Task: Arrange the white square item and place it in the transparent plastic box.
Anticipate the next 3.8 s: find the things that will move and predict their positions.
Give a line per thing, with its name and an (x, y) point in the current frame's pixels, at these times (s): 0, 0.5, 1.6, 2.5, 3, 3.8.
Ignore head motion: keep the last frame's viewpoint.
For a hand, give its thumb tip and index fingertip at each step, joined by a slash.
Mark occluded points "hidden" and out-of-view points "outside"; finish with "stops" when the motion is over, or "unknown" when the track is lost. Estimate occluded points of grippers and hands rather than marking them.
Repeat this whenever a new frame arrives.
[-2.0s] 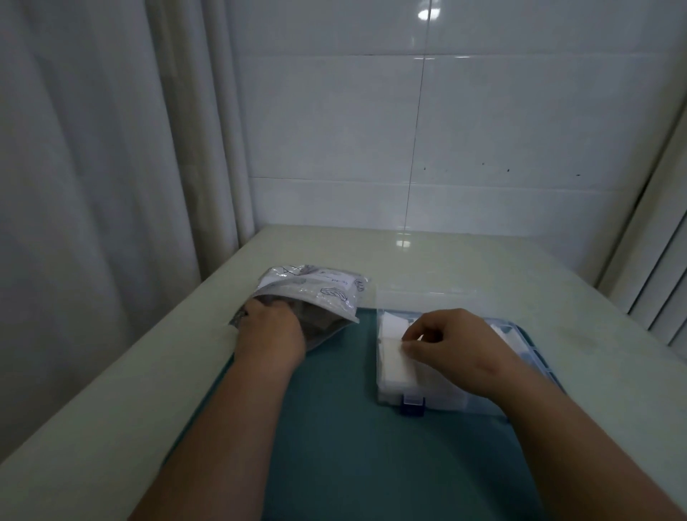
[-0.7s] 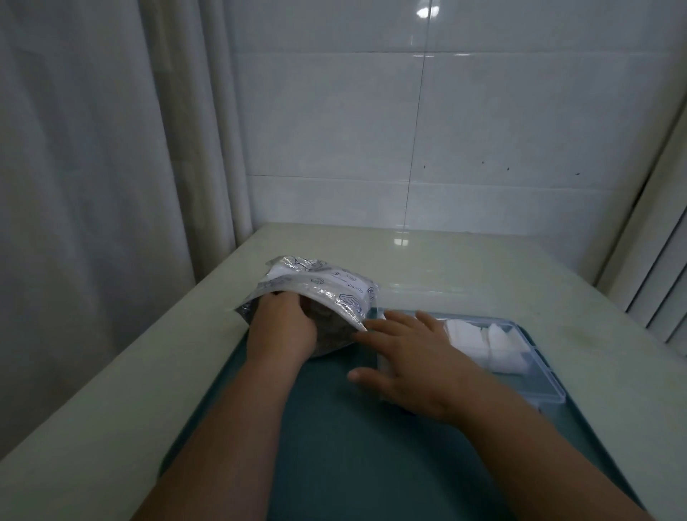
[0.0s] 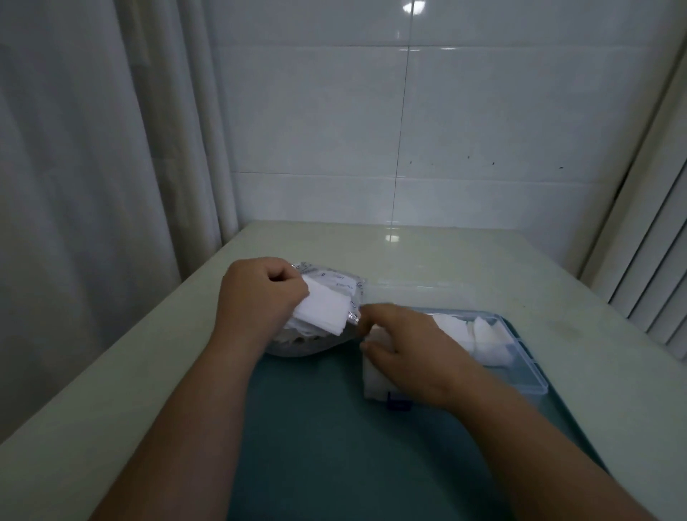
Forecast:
small stack of white square pads: (321, 305) (378, 312) (437, 318) (447, 333) (473, 325) (474, 363)
left hand: (298, 289)/(296, 297) (352, 301)/(360, 293) (401, 347)/(390, 343) (399, 353)/(383, 355) (456, 308)/(436, 293) (446, 343)/(462, 344)
right hand: (363, 335)/(354, 330) (380, 311)/(387, 292) (429, 318)/(435, 288) (444, 326)/(451, 314) (468, 317)/(470, 310) (475, 362)/(471, 359)

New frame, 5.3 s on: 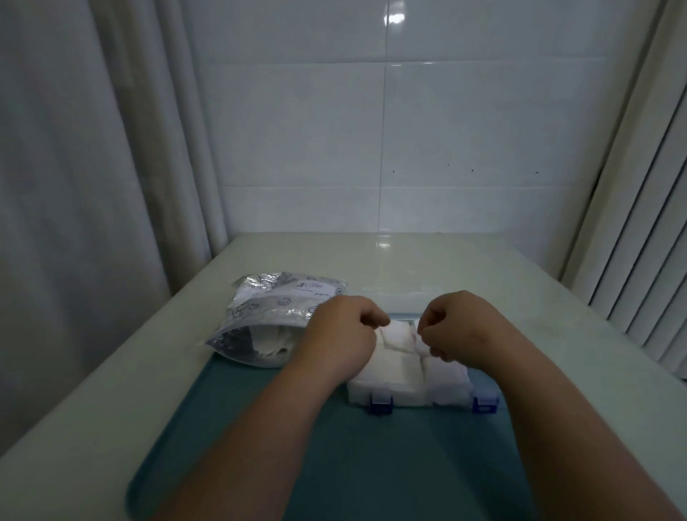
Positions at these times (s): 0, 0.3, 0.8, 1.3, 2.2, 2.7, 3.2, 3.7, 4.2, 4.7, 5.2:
silver foil bag: (276, 314) (276, 314) (271, 311) (264, 297) (270, 300) (272, 297) (277, 298) (276, 296) (272, 289) (275, 285) (272, 275)
loose pile of white square pads: (273, 339) (273, 339) (268, 349) (270, 327) (255, 386) stops
left hand: (358, 328)/(390, 318) (270, 291)/(283, 283) (247, 325)/(230, 298) (229, 292)/(208, 257) (237, 283)/(240, 280) (235, 287)/(239, 280) (242, 285)/(245, 283) (239, 291)/(232, 281) (226, 285)/(229, 268) (239, 310)/(247, 305) (235, 294)/(237, 292)
right hand: (428, 332)/(420, 336) (353, 307)/(353, 314) (318, 327)/(329, 310) (329, 278)/(335, 304) (340, 334)/(340, 329) (370, 330)/(365, 317) (377, 321)/(375, 319) (376, 343)/(370, 344) (342, 288)/(343, 289) (334, 299)/(334, 302) (351, 302)/(339, 297)

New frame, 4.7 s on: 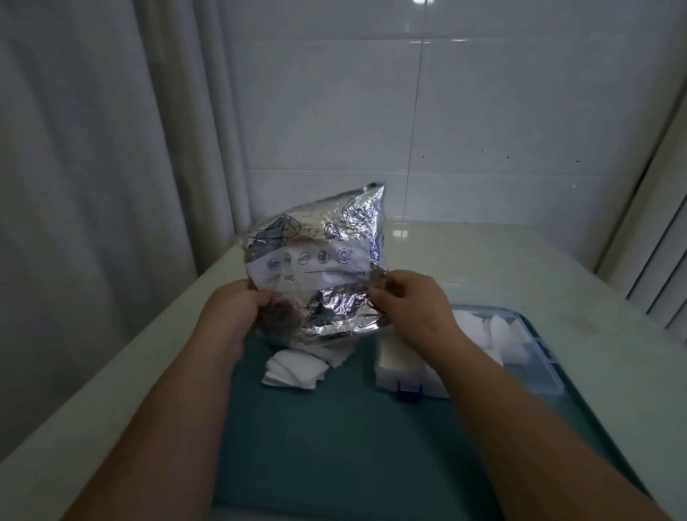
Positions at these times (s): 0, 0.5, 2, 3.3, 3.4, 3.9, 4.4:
silver foil bag: (319, 266) (317, 256) (326, 284) stops
small stack of white square pads: hidden hidden (325, 330) (357, 315) (362, 305) (426, 300) (470, 303)
left hand: (272, 292)/(279, 287) (268, 276)/(270, 273) (310, 283)/(313, 285) (352, 323)/(367, 294) (360, 309)/(368, 278) (412, 294)/(399, 273) (451, 300)/(443, 290)
right hand: (370, 285)/(370, 288) (387, 289)/(375, 283) (389, 299)/(373, 294) (449, 302)/(437, 297) (450, 302)/(440, 296) (443, 276)/(449, 288) (474, 300)/(480, 302)

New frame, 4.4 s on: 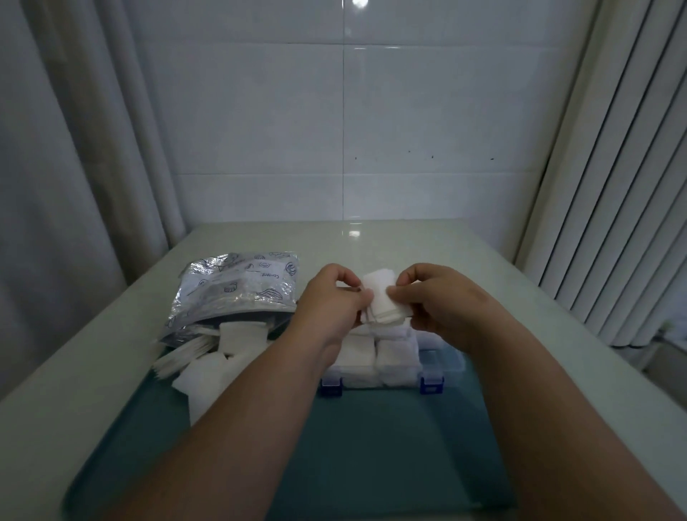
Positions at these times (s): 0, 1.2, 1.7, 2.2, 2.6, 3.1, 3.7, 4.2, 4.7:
small stack of white square pads: (384, 297) (433, 352) stops
thick stack of white square pads: (237, 392) (237, 392) (237, 392) (237, 392) (237, 392) (237, 392) (230, 392) (235, 397) (256, 372)
left hand: (369, 296)/(360, 286) (430, 356)/(423, 339) (404, 360)/(424, 337) (356, 319)/(375, 316) (242, 303)/(263, 303) (244, 334)/(257, 312) (240, 320)/(246, 314) (238, 337)/(234, 320) (234, 325)/(236, 325)
right hand: (389, 294)/(394, 295) (438, 356)/(450, 339) (440, 371)/(435, 343) (409, 319)/(406, 310) (335, 302)/(331, 302) (279, 342)/(269, 331) (262, 385)/(216, 361) (260, 387)/(224, 367) (278, 363)/(257, 354)

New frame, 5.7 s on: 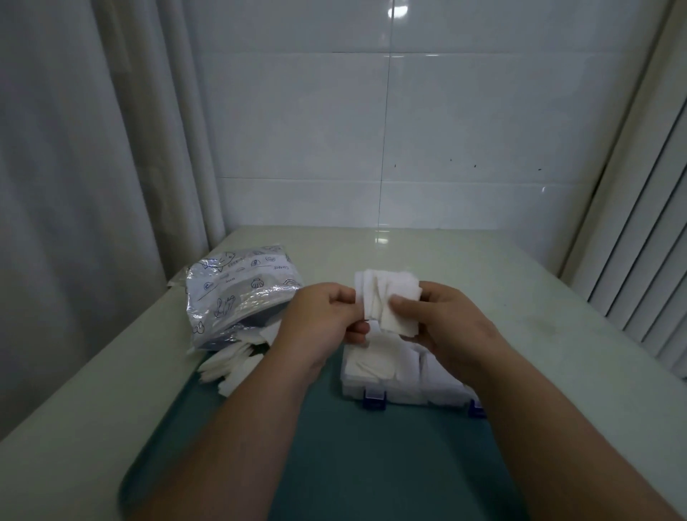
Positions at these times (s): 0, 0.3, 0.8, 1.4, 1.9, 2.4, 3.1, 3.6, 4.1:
thick stack of white square pads: (388, 300) (387, 302) (365, 309) (359, 330) (362, 327) (358, 329) (358, 330) (360, 306) (339, 295)
left hand: (358, 310)/(365, 307) (354, 311)/(367, 302) (353, 319)/(360, 311) (340, 292)/(361, 302) (343, 290)/(357, 298) (338, 298)/(353, 299) (336, 302)/(350, 293) (321, 267)/(346, 280) (357, 295)/(354, 277)
right hand: (392, 298)/(382, 292) (393, 291)/(385, 290) (376, 305)/(376, 288) (368, 321)/(365, 303) (366, 326)/(373, 306) (362, 318)/(352, 292) (367, 317)/(353, 298) (378, 303)/(386, 292) (375, 304)/(386, 297)

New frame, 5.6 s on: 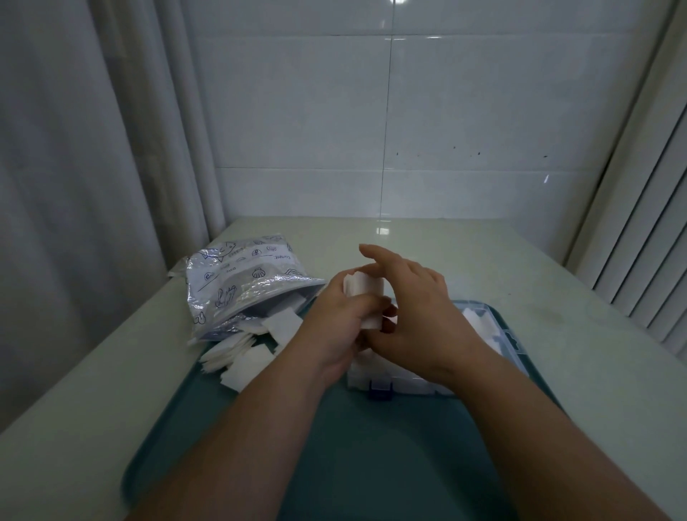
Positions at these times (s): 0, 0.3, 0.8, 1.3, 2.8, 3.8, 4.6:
thick stack of white square pads: (365, 299) (368, 293) (410, 280) (439, 310) (434, 311) (454, 328) (453, 354)
left hand: (388, 302)/(387, 270) (370, 320)/(369, 262) (350, 305)/(365, 273) (396, 330)/(390, 306) (373, 340)/(371, 341) (447, 317)/(433, 296) (452, 359)/(454, 335)
right hand: (362, 324)/(356, 238) (390, 280)/(391, 235) (412, 272)/(414, 255) (442, 290)/(427, 286) (438, 292)/(440, 281) (460, 315)/(472, 312) (472, 361)/(460, 346)

